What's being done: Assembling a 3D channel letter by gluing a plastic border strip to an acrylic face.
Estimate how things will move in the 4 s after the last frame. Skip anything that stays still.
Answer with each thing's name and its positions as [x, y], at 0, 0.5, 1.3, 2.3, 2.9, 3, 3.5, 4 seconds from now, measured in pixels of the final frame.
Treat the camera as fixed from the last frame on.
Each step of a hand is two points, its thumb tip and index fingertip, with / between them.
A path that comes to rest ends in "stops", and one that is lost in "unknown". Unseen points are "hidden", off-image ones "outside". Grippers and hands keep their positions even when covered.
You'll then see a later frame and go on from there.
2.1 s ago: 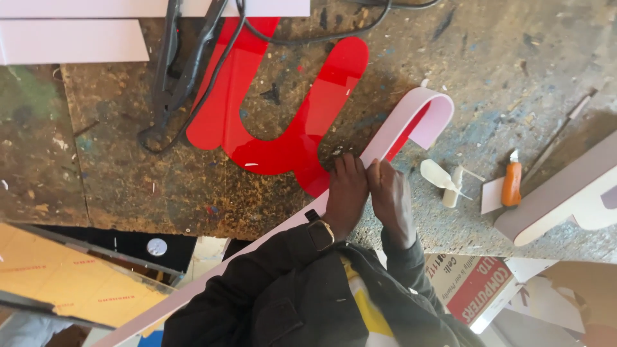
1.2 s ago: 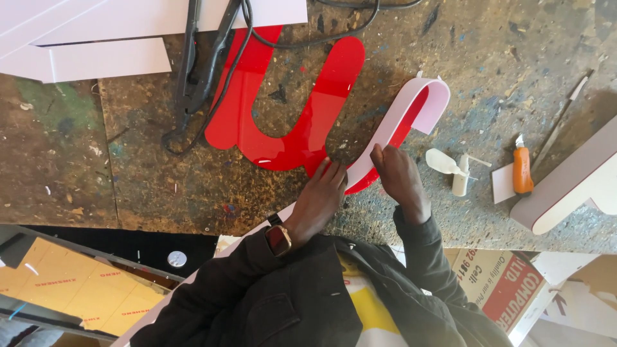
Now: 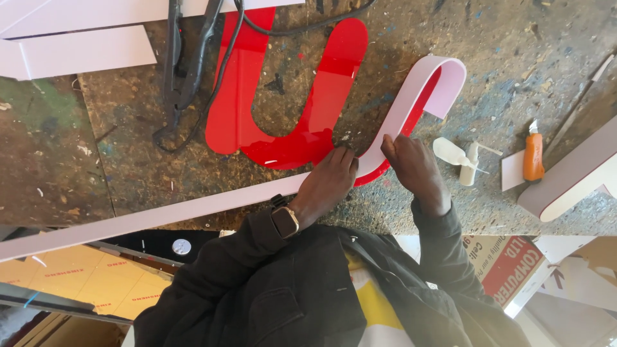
long white plastic border strip: [294, 183] [293, 177] [295, 182] [292, 173] [288, 170] [286, 170] [292, 172] [284, 170]
right hand: [381, 138]/[393, 162] [382, 136]/[394, 160] [383, 136]/[392, 161] [384, 135]/[391, 160] [388, 135]/[391, 153] [387, 136]/[391, 150] [386, 135]/[392, 152] [459, 174]/[452, 179]

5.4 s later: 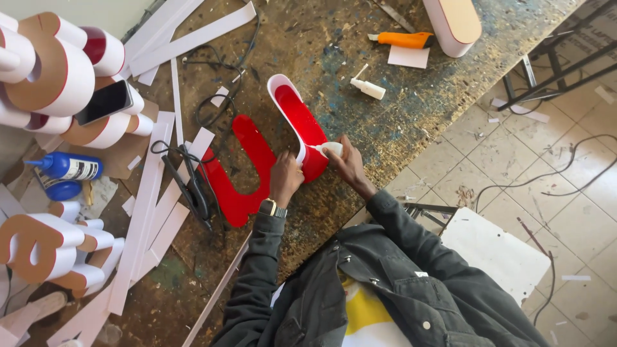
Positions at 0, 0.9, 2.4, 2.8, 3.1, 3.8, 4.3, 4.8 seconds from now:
long white plastic border strip: [301, 156] [300, 157] [303, 155] [305, 155] [305, 156] [305, 155] [305, 154] [314, 146]
small glue squeeze bottle: [332, 149] [331, 164] [333, 85] stops
small white spray bottle with nozzle tube: [368, 89] [368, 89] [366, 82] [359, 138] [345, 152] [372, 73] stops
left hand: [302, 168]/[296, 162] [301, 166]/[294, 162] [302, 167]/[297, 162] [302, 173]/[299, 163] [302, 173]/[300, 162] [303, 170]/[300, 162] [303, 166]/[300, 161] [316, 160]/[311, 155]
right hand: [320, 150]/[332, 150] [321, 165]/[331, 162] [359, 86]/[365, 77] [360, 117]/[348, 138] [339, 135]/[338, 157] [357, 102]/[379, 81] [314, 176]/[314, 125] [332, 157]/[308, 109]

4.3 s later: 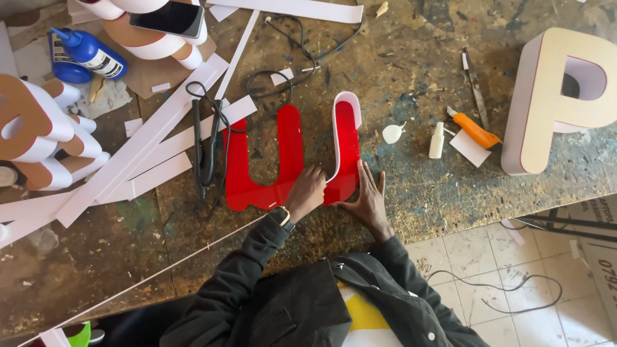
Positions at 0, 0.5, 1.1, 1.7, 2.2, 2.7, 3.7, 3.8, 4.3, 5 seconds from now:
red acrylic letter face: [290, 161] [299, 167] [301, 173] [306, 185] [303, 177] [302, 175] [308, 176] [308, 176] [303, 170] [309, 175]
long white plastic border strip: [331, 178] [343, 176] [345, 171] [347, 174] [332, 190] [332, 184] [294, 198] [295, 195] [286, 196] [295, 190]
left hand: [323, 188]/[322, 181] [337, 189]/[335, 182] [336, 191]/[339, 179] [340, 182]/[338, 182] [304, 210]/[321, 186] [320, 193]/[317, 186] [335, 181]/[335, 179] [336, 179]/[337, 180] [322, 177]/[323, 168] [328, 190]/[332, 176]
right hand: [330, 207]/[358, 161] [357, 200]/[361, 143] [337, 174]/[359, 189] [343, 175]/[354, 201] [341, 173]/[351, 198] [340, 171]/[351, 195] [348, 153]/[368, 170] [347, 149]/[369, 164] [346, 152]/[368, 172] [345, 148]/[368, 171]

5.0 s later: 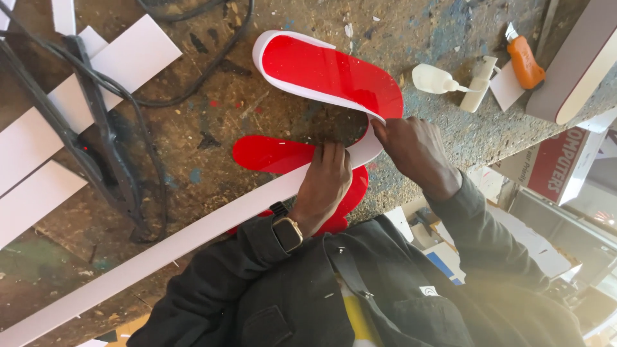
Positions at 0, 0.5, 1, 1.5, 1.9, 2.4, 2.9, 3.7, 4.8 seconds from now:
red acrylic letter face: [307, 156] [307, 159] [308, 159] [307, 159] [305, 158] [300, 158] [360, 172] [358, 179] [348, 176]
long white plastic border strip: [291, 183] [295, 188] [294, 189] [295, 191] [291, 190] [287, 188] [359, 150] [356, 151] [358, 142]
small glue squeeze bottle: [432, 80] [432, 80] [432, 80] [432, 80] [432, 80] [432, 80] [406, 165] [387, 160] [374, 178]
left hand: [334, 172]/[341, 156] [339, 170]/[343, 155] [340, 170]/[343, 158] [337, 173]/[345, 158] [334, 170]/[344, 157] [341, 162]/[346, 152] [345, 164]/[347, 158] [351, 160]/[344, 156] [342, 156]/[342, 150]
right hand: [366, 121]/[392, 148] [371, 123]/[389, 151] [368, 122]/[389, 151] [366, 122]/[385, 150] [366, 119]/[381, 144] [423, 105]/[451, 96] [399, 167]/[397, 167] [385, 168]/[387, 166] [373, 196]/[378, 186]

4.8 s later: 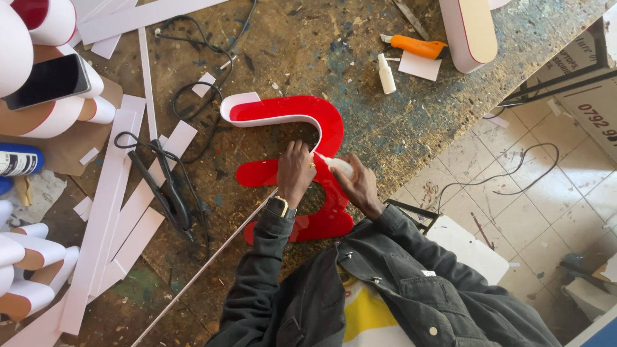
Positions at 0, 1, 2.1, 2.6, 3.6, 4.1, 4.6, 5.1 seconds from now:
red acrylic letter face: [323, 175] [321, 166] [322, 163] [326, 164] [315, 174] [313, 171] [309, 170] [304, 180]
long white plastic border strip: [315, 147] [315, 146] [320, 142] [319, 140] [332, 130] [332, 128] [332, 129] [333, 140]
small glue squeeze bottle: [339, 167] [351, 85] stops
small white spray bottle with nozzle tube: [386, 75] [388, 106] [388, 79] stops
left hand: [309, 161]/[307, 156] [309, 159]/[305, 158] [313, 162]/[310, 156] [312, 157]/[312, 155] [331, 144]/[327, 141] [326, 141]/[325, 143] [331, 149]/[324, 138] [335, 166]/[326, 140]
right hand: [327, 171]/[334, 165] [394, 107]/[383, 103] [319, 140]/[336, 153] [316, 137]/[328, 144] [329, 128]/[341, 132] [335, 125]/[346, 135] stops

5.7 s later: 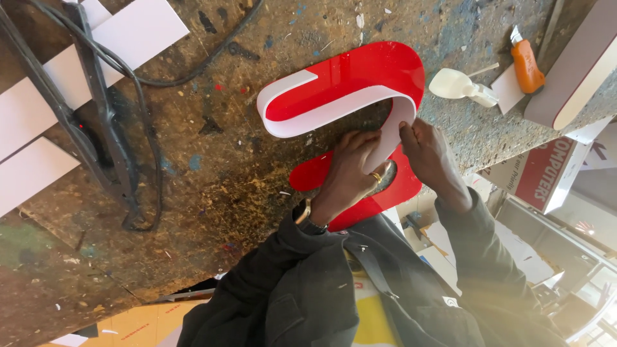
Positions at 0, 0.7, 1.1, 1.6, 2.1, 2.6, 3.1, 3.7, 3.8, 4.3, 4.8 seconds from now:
red acrylic letter face: [323, 169] [360, 148] [362, 146] [379, 155] [388, 151] [388, 151] [390, 151] [392, 152] [390, 152] stops
long white plastic border strip: [384, 147] [372, 159] [371, 154] [383, 144] [388, 135] [390, 136] [388, 137] [389, 139] [389, 138] [391, 138] [385, 138]
left hand: [388, 166]/[383, 143] [345, 190]/[350, 159] [344, 176]/[351, 153] [361, 159]/[369, 140] [366, 153]/[373, 136] [366, 151]/[374, 141] [370, 146]/[371, 138] [375, 159]/[388, 129] [371, 160]/[386, 128] [365, 158]/[386, 130] [361, 155]/[368, 140]
right hand: [405, 125]/[406, 147] [401, 124]/[411, 143] [402, 123]/[408, 139] [400, 123]/[413, 142] [399, 123]/[413, 144] [402, 127]/[415, 147] [402, 123]/[413, 143] [404, 124]/[409, 139] [403, 124]/[407, 139] [404, 126]/[407, 137] [406, 123]/[406, 132]

